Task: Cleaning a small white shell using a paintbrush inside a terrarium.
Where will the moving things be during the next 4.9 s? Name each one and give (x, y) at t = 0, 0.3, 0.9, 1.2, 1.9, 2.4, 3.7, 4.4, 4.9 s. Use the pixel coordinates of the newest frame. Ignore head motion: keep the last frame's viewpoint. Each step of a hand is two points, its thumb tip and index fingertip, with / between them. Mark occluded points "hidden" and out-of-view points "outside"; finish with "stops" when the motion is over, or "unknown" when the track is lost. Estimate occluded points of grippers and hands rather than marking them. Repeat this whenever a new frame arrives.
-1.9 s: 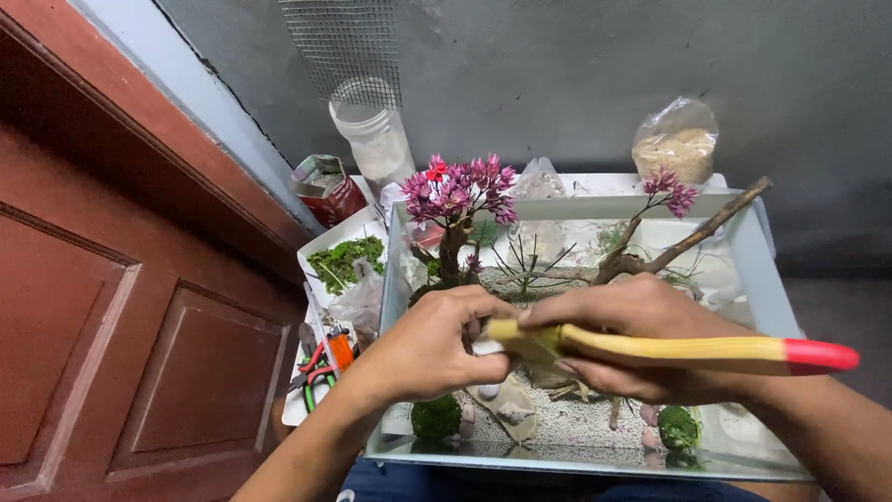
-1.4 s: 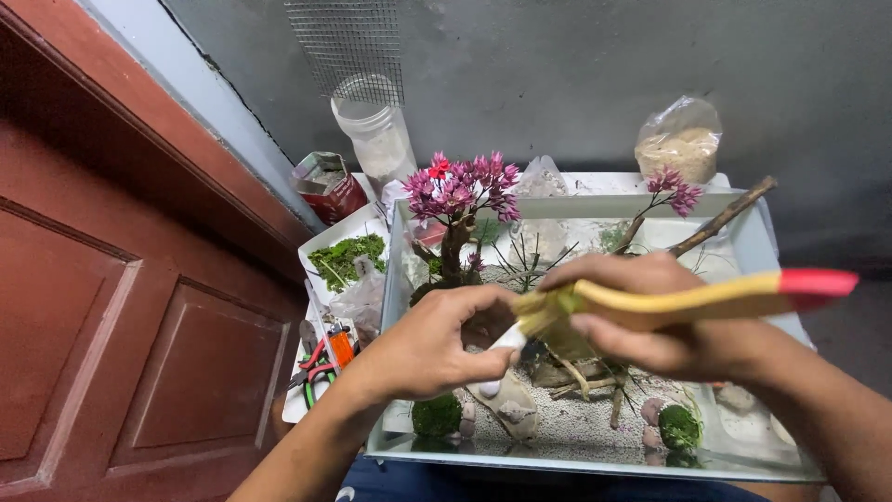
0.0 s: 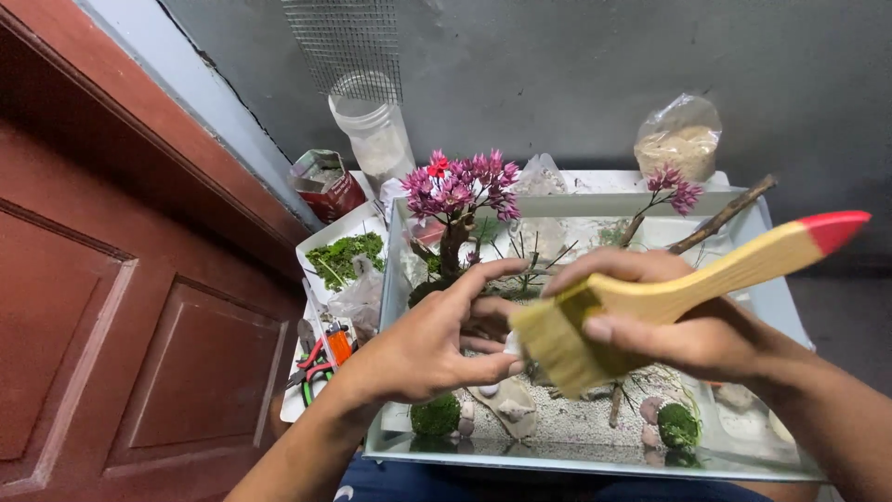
wooden paintbrush with red tip: (669, 297) (673, 294) (677, 284) (683, 288) (694, 280) (669, 294) (697, 280) (690, 296) (662, 307)
small white ribbed shell: (511, 346) (519, 350) (526, 361) (522, 356) (528, 352) (521, 347) (513, 323) (510, 333) (510, 335)
left hand: (523, 373)/(530, 268) (523, 374)/(531, 270) (520, 389)/(538, 275) (521, 382)/(538, 272) (521, 380)/(535, 262) (519, 368)/(535, 260) (527, 363)/(524, 297) (530, 371)/(520, 311) (527, 371)/(521, 310)
right hand: (592, 328)/(552, 300) (585, 319)/(550, 288) (594, 307)/(561, 283) (597, 318)/(561, 293) (611, 302)/(575, 275) (583, 317)/(553, 291) (601, 284)/(571, 244) (587, 301)/(560, 263) (571, 329)/(539, 289)

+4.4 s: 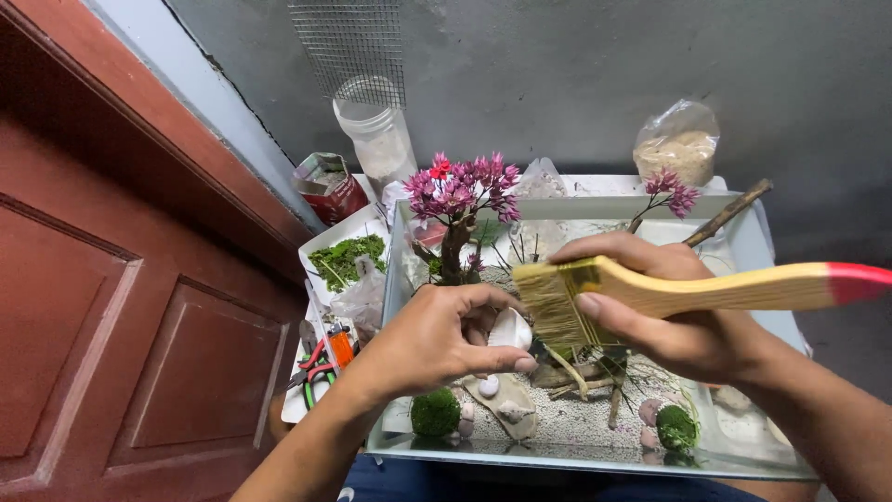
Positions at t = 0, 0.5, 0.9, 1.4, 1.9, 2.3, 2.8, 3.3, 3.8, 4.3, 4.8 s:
wooden paintbrush with red tip: (686, 296) (659, 306) (656, 295) (693, 279) (698, 275) (702, 273) (663, 298) (698, 272) (682, 295) (670, 288) (708, 269)
small white ribbed shell: (510, 332) (509, 334) (509, 335) (515, 310) (510, 302) (510, 303) (497, 306) (513, 310) (500, 308) (502, 308) (512, 301)
left hand: (530, 369)/(520, 311) (526, 369)/(521, 310) (521, 361)/(528, 308) (515, 338)/(529, 283) (506, 322)/(524, 286) (503, 320)/(515, 289) (504, 327)/(514, 298) (508, 331)/(517, 302) (504, 329)/(512, 302) (506, 329)/(508, 303) (504, 318)/(521, 296)
right hand: (585, 300)/(559, 263) (570, 327)/(538, 289) (569, 313)/(540, 286) (596, 279)/(566, 246) (596, 275)/(578, 247) (606, 281)/(585, 254) (574, 309)/(555, 290) (597, 267)/(590, 262) (589, 309)/(569, 296) (579, 301)/(575, 304) (608, 257)/(600, 255)

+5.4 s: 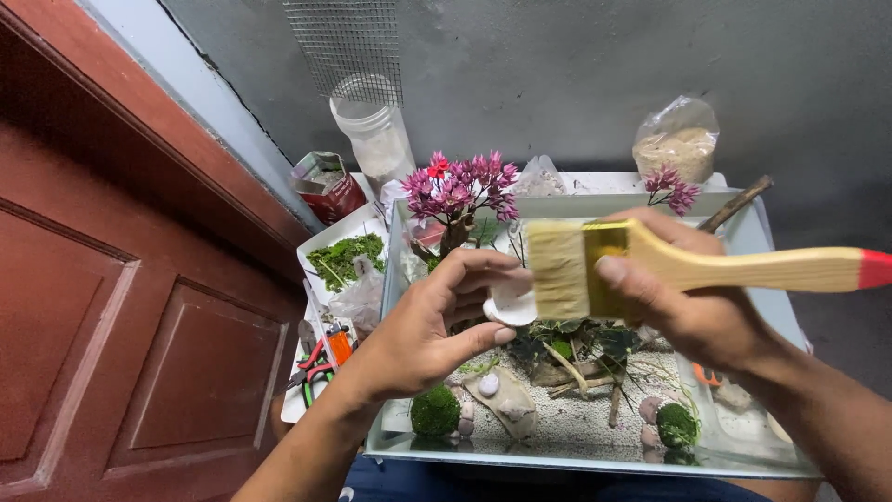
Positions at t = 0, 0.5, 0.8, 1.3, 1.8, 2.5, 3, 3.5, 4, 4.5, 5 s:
wooden paintbrush with red tip: (704, 271) (667, 295) (729, 254) (735, 258) (668, 304) (757, 267) (836, 260) (888, 294) (752, 351) (764, 324) (766, 317)
small white ribbed shell: (511, 305) (503, 313) (513, 304) (507, 294) (508, 310) (498, 296) (441, 319) (475, 313) (469, 312) (453, 284) (393, 307)
left hand: (512, 336)/(517, 270) (514, 344)/(514, 239) (507, 341)/(502, 226) (498, 333)/(488, 220) (514, 346)/(508, 231) (498, 312)/(501, 235) (441, 273)/(474, 300) (476, 287)/(501, 290) (470, 279)/(507, 286) (439, 290)/(457, 253) (371, 301)/(398, 293)
right hand: (607, 269)/(586, 250) (573, 303)/(557, 287) (630, 243)/(626, 246) (641, 242)/(628, 237) (572, 307)/(568, 297) (663, 235)/(658, 220) (802, 249)/(778, 182) outside/(884, 229) (661, 333)/(630, 294) (707, 295)/(650, 274) (725, 288)/(661, 277)

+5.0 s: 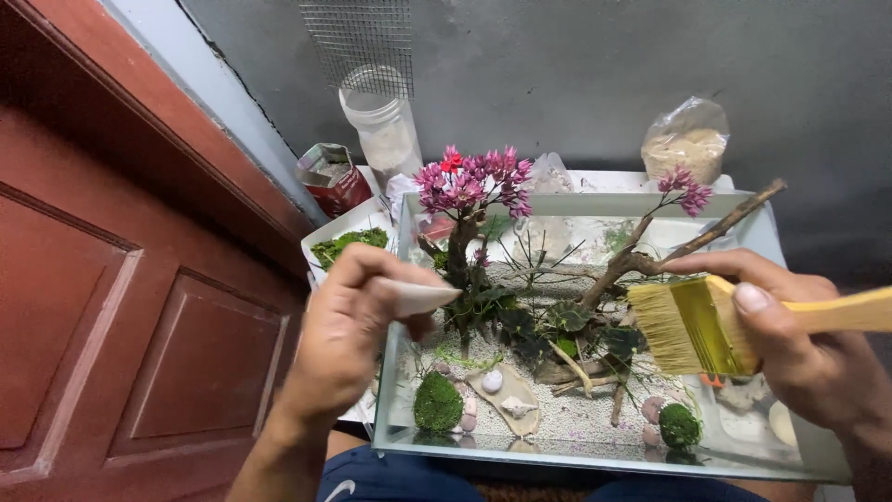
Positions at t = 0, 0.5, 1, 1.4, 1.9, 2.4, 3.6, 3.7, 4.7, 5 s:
wooden paintbrush with red tip: (780, 317) (587, 280) (521, 277) (495, 287) (471, 265) (469, 261) (489, 292) (489, 293) (496, 297) (498, 297)
small white ribbed shell: (418, 297) (644, 377) (573, 336) (567, 340) hidden hidden (567, 419) stops
left hand: (388, 292)/(413, 285) (622, 427)/(636, 360) (579, 389)/(584, 294) (553, 376)/(521, 262) (512, 313)/(488, 240) (509, 309)/(491, 239) (511, 321)/(507, 259) stops
right hand: (740, 287)/(673, 275) (581, 371)/(587, 358) (596, 316)/(582, 322) (579, 319)/(586, 333) (563, 392)/(569, 402) (568, 400)/(563, 410) (808, 329)/(797, 313) (788, 326)/(781, 298) (798, 427)/(828, 406) (798, 438)/(816, 393)

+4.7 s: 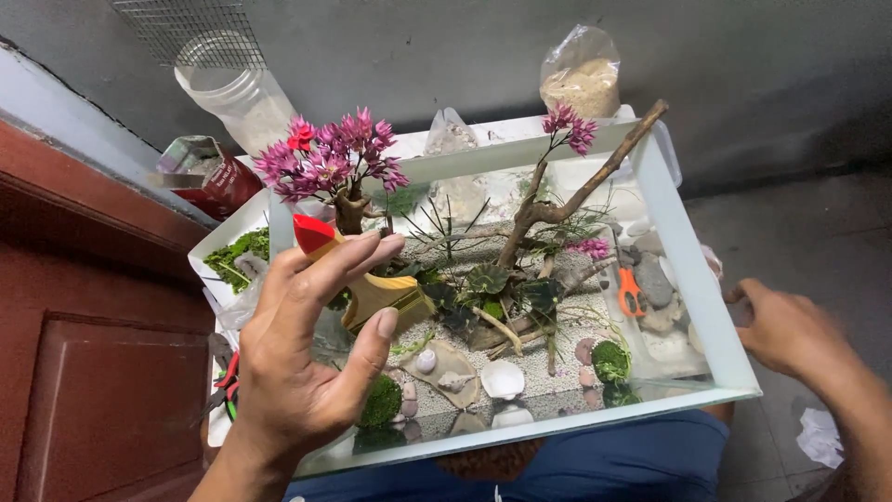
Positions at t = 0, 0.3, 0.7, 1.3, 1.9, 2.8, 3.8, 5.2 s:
wooden paintbrush with red tip: (362, 283) (366, 283) (372, 280) (371, 283) (358, 277) (493, 242) (603, 166) (509, 329)
cream-colored shell: hidden hidden hidden (732, 207) (413, 311) (76, 347) (378, 248) (396, 288)
left hand: (390, 310)/(367, 243) (393, 309)/(368, 239) (395, 302)/(373, 232) (416, 326)/(395, 243) (445, 367)/(405, 250) (231, 358)/(155, 270) (402, 290)/(402, 213) (417, 328)/(421, 251)
right hand: (712, 334)/(736, 308) (713, 343)/(724, 299) (718, 328)/(721, 318) (764, 190)/(756, 172) (421, 277)/(423, 280) (470, 287)/(459, 285) (518, 207)/(486, 151) (451, 313)/(432, 299)

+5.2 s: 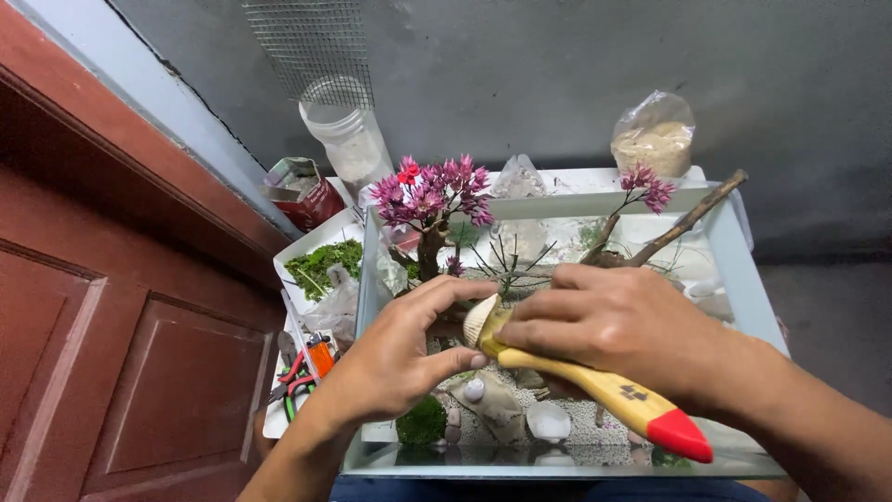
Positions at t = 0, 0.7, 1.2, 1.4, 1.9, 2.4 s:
wooden paintbrush with red tip: (578, 375) (605, 351) (623, 337) (649, 334) (612, 361) (658, 341)
left hand: (489, 360)/(499, 289) (487, 351)/(494, 286) (489, 355)/(504, 311) (484, 342)/(494, 286) (490, 342)/(501, 303) (481, 324)/(502, 308)
right hand: (525, 351)/(506, 335) (547, 334)/(536, 293) (568, 339)/(528, 322) (586, 319)/(544, 295) (544, 352)/(546, 316) (590, 349)/(565, 339)

